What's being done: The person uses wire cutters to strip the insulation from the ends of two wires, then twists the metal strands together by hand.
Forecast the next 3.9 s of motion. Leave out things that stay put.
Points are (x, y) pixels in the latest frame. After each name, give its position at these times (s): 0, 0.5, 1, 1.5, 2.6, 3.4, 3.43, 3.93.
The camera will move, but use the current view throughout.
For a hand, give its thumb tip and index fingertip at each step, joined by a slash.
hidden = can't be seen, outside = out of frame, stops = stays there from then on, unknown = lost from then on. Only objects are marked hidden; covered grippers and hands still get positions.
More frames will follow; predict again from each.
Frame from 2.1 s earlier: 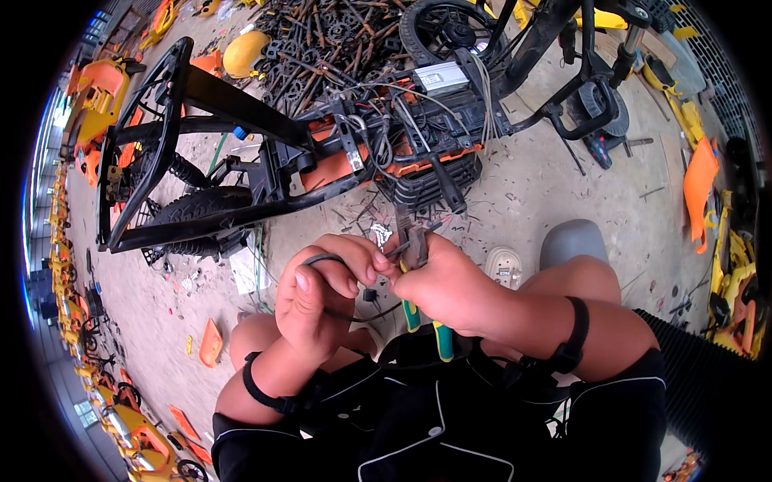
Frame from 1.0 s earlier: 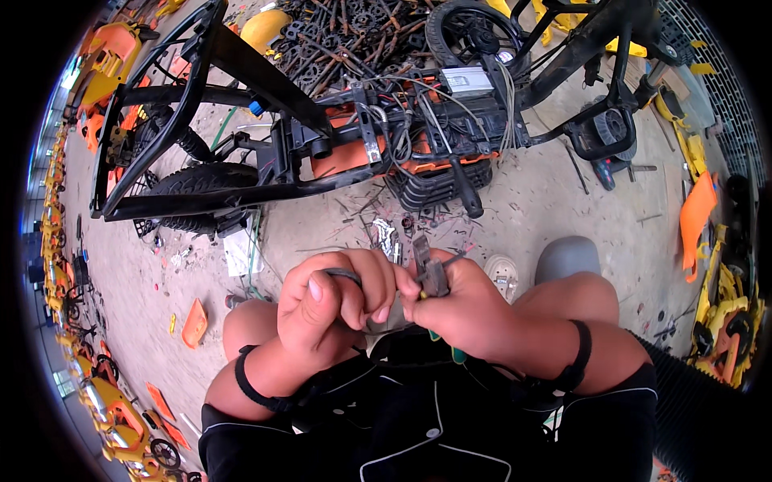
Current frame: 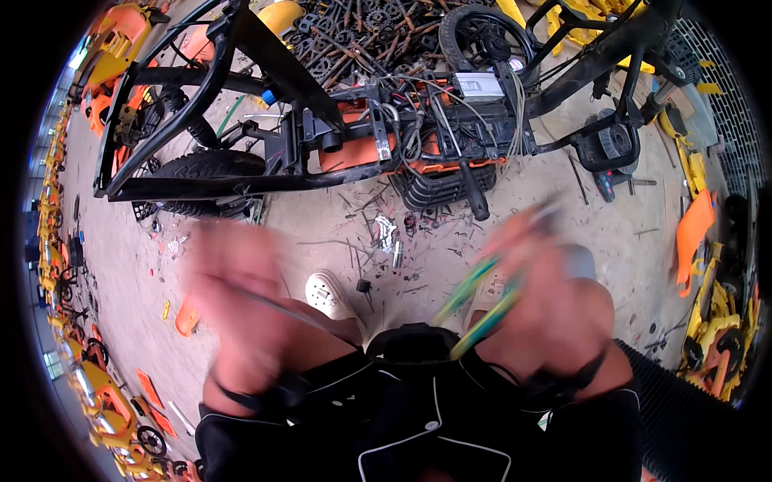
pliers with green and yellow handles: (513, 259) (447, 276) (459, 270) (453, 265) (430, 237) (412, 244) stops
black cable with red inner wires: (223, 283) (230, 246) (264, 210) (289, 204) (341, 222) (359, 220) (359, 220) (358, 231)
left hand: (204, 228)/(231, 278) (205, 206)/(228, 244) (243, 193)/(276, 197) (278, 190)/(326, 213) (337, 208)/(365, 203) (374, 213)/(373, 209) (376, 215)/(375, 212) (381, 225)/(379, 224)
right hand: (514, 263)/(518, 249) (432, 296)/(423, 269) (440, 278)/(425, 259) (429, 275)/(409, 249) (426, 280)/(400, 248) (423, 306)/(399, 259) (424, 306)/(399, 260) (432, 305)/(403, 263)

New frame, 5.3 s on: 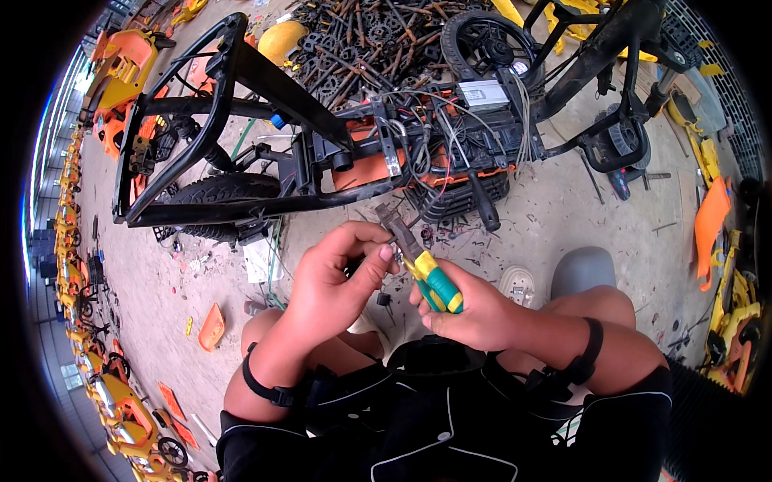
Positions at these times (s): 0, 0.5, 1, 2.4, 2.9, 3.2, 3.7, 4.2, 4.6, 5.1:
pliers with green and yellow handles: (421, 261) (423, 267) (424, 271) (447, 295) (455, 292) (450, 304) (455, 315) (459, 308) (540, 225) (480, 247)
black cable with red inner wires: (365, 257) (367, 259) (367, 264) (393, 289) (396, 306) (401, 343) (408, 338) (378, 326) (259, 269) (291, 244)
left hand: (390, 255)/(386, 243) (393, 259)/(388, 248) (393, 261)/(389, 255) (420, 291)/(420, 279) (431, 316)/(428, 306) (433, 356)/(420, 347) (405, 349)/(395, 350) (359, 291)/(365, 335) (218, 244)/(249, 290) (272, 225)/(298, 276)
right hand: (429, 321)/(414, 282) (431, 315)/(416, 284) (430, 315)/(418, 288) (417, 314)/(411, 299) (438, 309)/(431, 304) (425, 328)/(416, 310) (427, 317)/(428, 305) (437, 316)/(429, 297) (523, 235)/(527, 212) (460, 270)/(444, 241)

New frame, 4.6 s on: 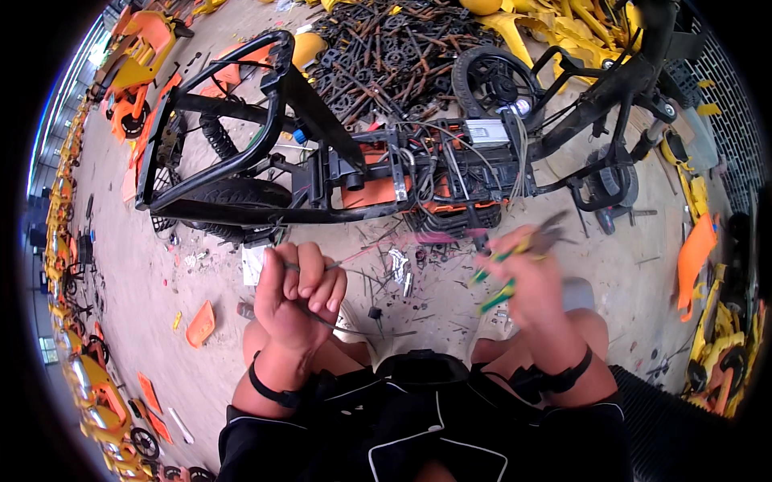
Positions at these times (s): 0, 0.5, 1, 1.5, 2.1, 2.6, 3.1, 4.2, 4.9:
pliers with green and yellow handles: (525, 254) (472, 270) (490, 263) (491, 265) (489, 266) (497, 262) (494, 259) (477, 260) (467, 261)
black cable with red inner wires: (289, 271) (321, 253) (338, 248) (338, 244) (336, 244) (333, 244) (330, 254) (339, 288) (331, 287)
left hand: (253, 245)/(279, 289) (305, 235)/(324, 280) (319, 234)/(337, 276) (319, 231)/(336, 273) (315, 229)/(334, 271) (309, 235)/(331, 274) (306, 249)/(330, 284) (329, 290)/(349, 313) (322, 284)/(343, 312)
right hand: (510, 262)/(515, 242) (455, 288)/(443, 263) (473, 279)/(458, 249) (473, 279)/(458, 251) (471, 279)/(458, 250) (474, 246)/(468, 235) (466, 250)/(465, 233) (453, 256)/(451, 252) (445, 260)/(443, 256)

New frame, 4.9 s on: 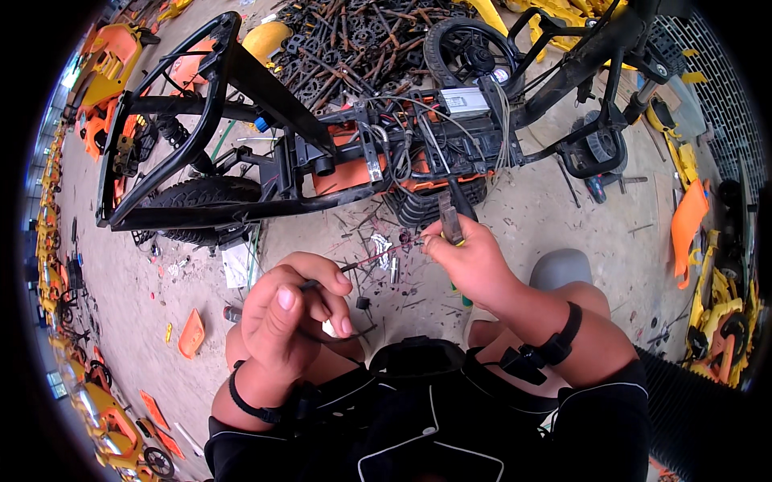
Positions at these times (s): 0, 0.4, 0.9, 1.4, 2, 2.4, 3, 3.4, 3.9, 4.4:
pliers with green and yellow handles: (455, 241) (456, 242) (454, 245) (444, 249) (448, 251) (440, 265) (406, 264) (390, 262) stops
black cable with red inner wires: (302, 287) (299, 284) (227, 248) (246, 245) (259, 245) (290, 229) (319, 229) (335, 231) (351, 237) (351, 251)
left hand: (281, 289)/(314, 317) (275, 286)/(308, 315) (195, 255)/(237, 278) (215, 250)/(255, 275) (232, 248)/(270, 273) (273, 234)/(305, 249) (319, 226)/(340, 232) (338, 230)/(351, 240) (358, 240)/(362, 251) (366, 251)/(363, 258)
right hand: (429, 242)/(427, 238) (432, 240)/(429, 238) (430, 244)/(425, 241) (416, 249)/(410, 248) (418, 253)/(415, 253) (418, 276)/(415, 264) (416, 313)/(397, 297) (411, 320)/(387, 294) (415, 314)/(392, 273) (423, 311)/(395, 256)

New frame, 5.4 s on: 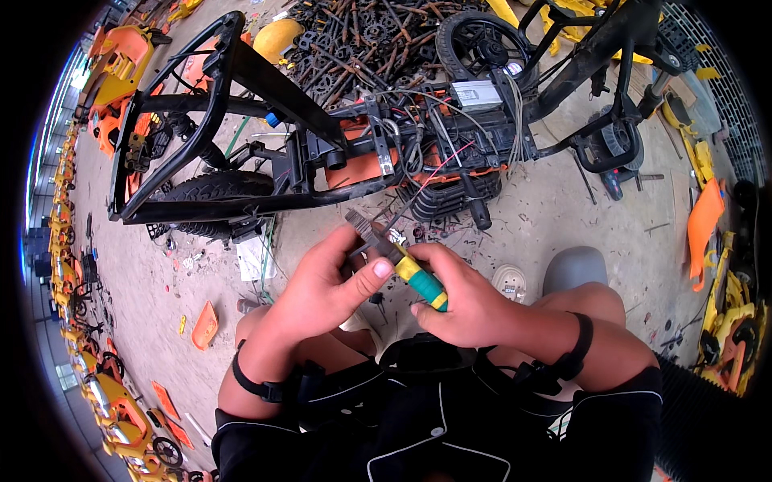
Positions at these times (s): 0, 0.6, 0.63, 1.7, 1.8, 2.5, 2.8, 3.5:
pliers with green and yellow handles: (401, 263) (403, 276) (404, 276) (400, 285) stops
black cable with red inner wires: (353, 254) (358, 273) (358, 273) (356, 278) stops
left hand: (387, 262)/(378, 252) (400, 281)/(387, 260) (400, 281)/(387, 260) (398, 290)/(385, 266) stops
right hand: (418, 308)/(412, 251) (420, 312)/(412, 259) (419, 313)/(412, 260) (424, 322)/(410, 280) (429, 323)/(411, 282) (432, 326)/(414, 289) (431, 328)/(413, 289) (425, 329)/(414, 290)

